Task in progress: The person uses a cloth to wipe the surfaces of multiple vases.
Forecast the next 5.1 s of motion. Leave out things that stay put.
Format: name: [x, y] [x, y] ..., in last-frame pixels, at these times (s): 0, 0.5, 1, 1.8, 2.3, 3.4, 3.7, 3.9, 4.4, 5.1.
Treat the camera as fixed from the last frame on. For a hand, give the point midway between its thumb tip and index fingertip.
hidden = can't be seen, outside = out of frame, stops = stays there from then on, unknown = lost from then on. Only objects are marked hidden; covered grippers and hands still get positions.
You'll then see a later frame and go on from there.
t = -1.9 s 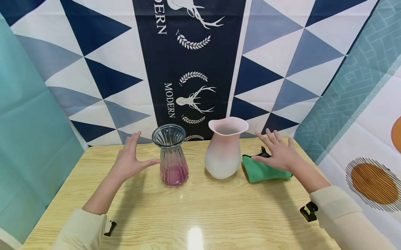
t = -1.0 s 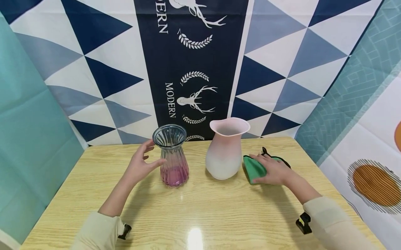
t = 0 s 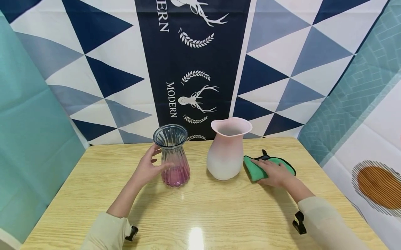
green cloth with black trim: [264, 168] [263, 167] [259, 164] [264, 170] [256, 170] [219, 175] [210, 173] [205, 171] [196, 164] [192, 163]
right hand: [260, 170] [262, 166] [266, 164] [265, 162] [257, 166] [221, 166] [212, 161] [207, 155] [199, 145] [192, 145]

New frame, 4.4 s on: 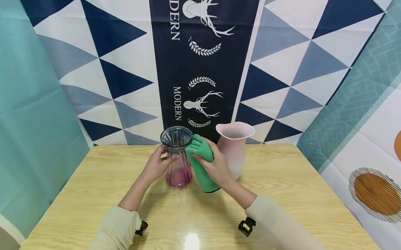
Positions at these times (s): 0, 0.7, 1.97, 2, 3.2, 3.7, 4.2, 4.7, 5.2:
green cloth with black trim: [202, 163] [197, 164] [201, 184] [201, 184] [202, 173] [198, 164] [196, 165] [197, 167] [198, 175]
right hand: [204, 146] [198, 146] [198, 166] [198, 167] [201, 155] [198, 146] [194, 145] [195, 147] [196, 156]

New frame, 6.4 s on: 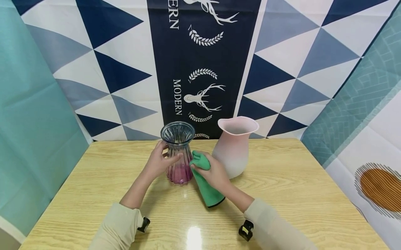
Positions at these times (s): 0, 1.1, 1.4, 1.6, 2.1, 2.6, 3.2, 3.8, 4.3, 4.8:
green cloth with black trim: [204, 179] [202, 162] [200, 164] [200, 167] [202, 173] [204, 182] [205, 181] [201, 162] [201, 164] [201, 168]
right hand: [200, 158] [200, 141] [198, 144] [197, 146] [198, 153] [199, 162] [200, 160] [201, 142] [199, 143] [197, 148]

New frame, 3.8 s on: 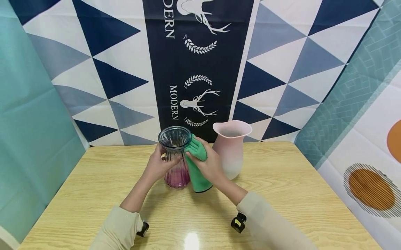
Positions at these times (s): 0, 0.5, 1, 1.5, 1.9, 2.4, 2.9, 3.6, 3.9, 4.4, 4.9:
green cloth with black trim: [197, 165] [197, 166] [197, 171] [199, 178] [201, 184] [203, 191] [201, 181] [197, 166] [196, 163] [195, 169] [198, 176]
right hand: [197, 145] [195, 146] [194, 151] [195, 159] [196, 165] [197, 171] [197, 162] [197, 147] [196, 147] [194, 150] [195, 158]

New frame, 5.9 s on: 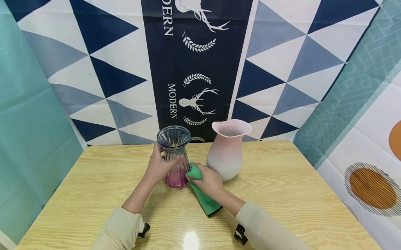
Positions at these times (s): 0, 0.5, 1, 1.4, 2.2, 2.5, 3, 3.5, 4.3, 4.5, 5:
green cloth with black trim: [202, 190] [202, 192] [199, 180] [198, 169] [195, 164] [195, 167] [197, 172] [199, 178] [202, 189] stops
right hand: [196, 171] [196, 173] [196, 162] [198, 152] [195, 146] [194, 148] [193, 153] [194, 159] [196, 170] stops

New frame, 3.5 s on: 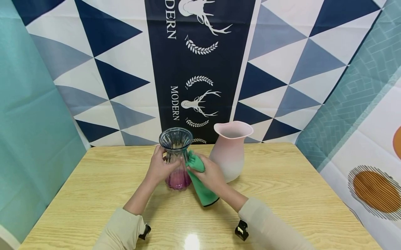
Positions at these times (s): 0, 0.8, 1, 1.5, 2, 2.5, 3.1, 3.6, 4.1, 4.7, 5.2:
green cloth with black trim: [200, 179] [204, 191] [204, 191] [204, 192] [202, 184] [200, 177] [200, 169] [198, 167] [198, 171] [200, 177] [202, 184]
right hand: [196, 160] [198, 171] [198, 172] [199, 173] [198, 165] [196, 158] [198, 151] [198, 149] [196, 152] [197, 158] [198, 165]

